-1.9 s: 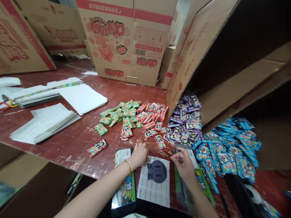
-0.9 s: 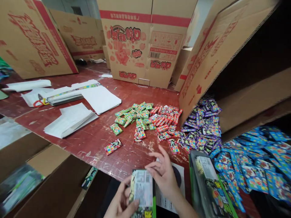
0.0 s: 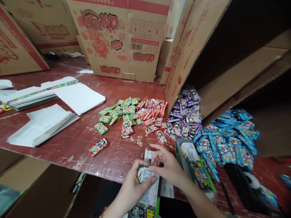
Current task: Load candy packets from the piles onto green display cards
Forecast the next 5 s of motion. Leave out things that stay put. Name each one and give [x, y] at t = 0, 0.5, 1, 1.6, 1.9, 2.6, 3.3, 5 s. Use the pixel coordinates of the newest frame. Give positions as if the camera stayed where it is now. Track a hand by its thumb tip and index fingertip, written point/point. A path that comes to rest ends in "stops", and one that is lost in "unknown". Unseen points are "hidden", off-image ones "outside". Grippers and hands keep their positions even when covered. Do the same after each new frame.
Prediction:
green display card in clear sleeve: [145, 199] [147, 190] [140, 172] [145, 195] [149, 197] [151, 200] [154, 201] outside
right hand: [150, 169]/[150, 147] [159, 164]/[157, 143] [166, 175]/[179, 153] [150, 171]/[157, 148] [163, 174]/[177, 162] [160, 173]/[167, 156] [162, 166]/[163, 168] outside

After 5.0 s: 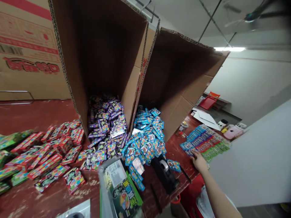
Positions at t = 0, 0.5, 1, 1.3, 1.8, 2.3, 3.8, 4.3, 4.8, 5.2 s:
green display card in clear sleeve: [122, 189] [122, 189] [122, 189] [124, 197] [128, 197] outside hidden hidden outside outside
blue candy packet: hidden hidden hidden hidden hidden hidden hidden hidden [122, 205] outside
right hand: [192, 156]/[190, 152] [196, 159]/[210, 161] [164, 172]/[165, 165] [102, 187]/[103, 177] [109, 196]/[116, 183] outside unknown

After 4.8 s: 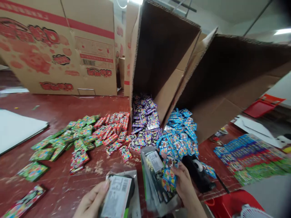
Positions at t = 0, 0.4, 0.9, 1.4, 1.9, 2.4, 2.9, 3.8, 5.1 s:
green display card in clear sleeve: [116, 206] outside outside outside outside outside outside outside outside
blue candy packet: [170, 174] [132, 175] [124, 170] [118, 183] [128, 182] [120, 190] [100, 191] hidden hidden
left hand: [111, 183]/[117, 183] [99, 195]/[108, 195] [98, 202]/[108, 203] [102, 199]/[107, 209] [104, 201]/[108, 215] [106, 201]/[111, 213] [92, 198]/[102, 197] [77, 197]/[86, 193] outside/[86, 206]
right hand: [172, 166]/[171, 164] [135, 166]/[134, 155] [126, 164]/[127, 161] [119, 176]/[116, 169] [121, 179]/[125, 177] [119, 185]/[116, 181] [108, 194]/[107, 191] [134, 144]/[130, 137] outside/[85, 213]

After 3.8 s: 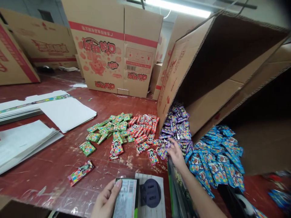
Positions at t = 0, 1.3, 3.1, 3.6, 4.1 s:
green display card in clear sleeve: [125, 206] outside [116, 208] [124, 215] outside
green candy packet: hidden hidden [130, 156] [149, 166] [144, 173]
left hand: [124, 182]/[127, 181] [123, 200]/[127, 192] [112, 192]/[118, 186] unknown
right hand: [167, 149]/[162, 141] [129, 203]/[130, 198] [133, 156]/[133, 142] [150, 167]/[151, 163] [142, 173]/[145, 158]

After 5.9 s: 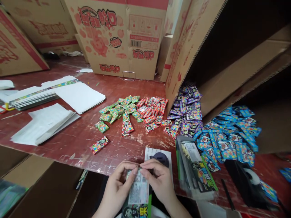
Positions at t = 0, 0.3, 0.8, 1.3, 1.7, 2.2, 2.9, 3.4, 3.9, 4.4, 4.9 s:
green display card in clear sleeve: [137, 200] [139, 199] [140, 199] [139, 192] [143, 185] [142, 182] [142, 187] [147, 192] [145, 172] [145, 189] [147, 199]
left hand: [138, 171]/[137, 169] [141, 161]/[139, 168] [142, 167]/[142, 166] [142, 164]/[142, 164] [150, 158]/[147, 160] [149, 156]/[147, 159] [152, 165]/[145, 159] [152, 183]/[147, 162] [107, 159]/[115, 151] [137, 176]/[131, 159] [145, 166]/[142, 162]
right hand: [143, 170]/[141, 168] [147, 164]/[146, 165] [150, 170]/[149, 169] [164, 151]/[162, 151] [161, 150]/[160, 151] [159, 149]/[158, 135] [148, 158]/[152, 143] [152, 165]/[151, 147] [164, 174]/[165, 161] [163, 174]/[172, 159] [159, 169]/[166, 157]

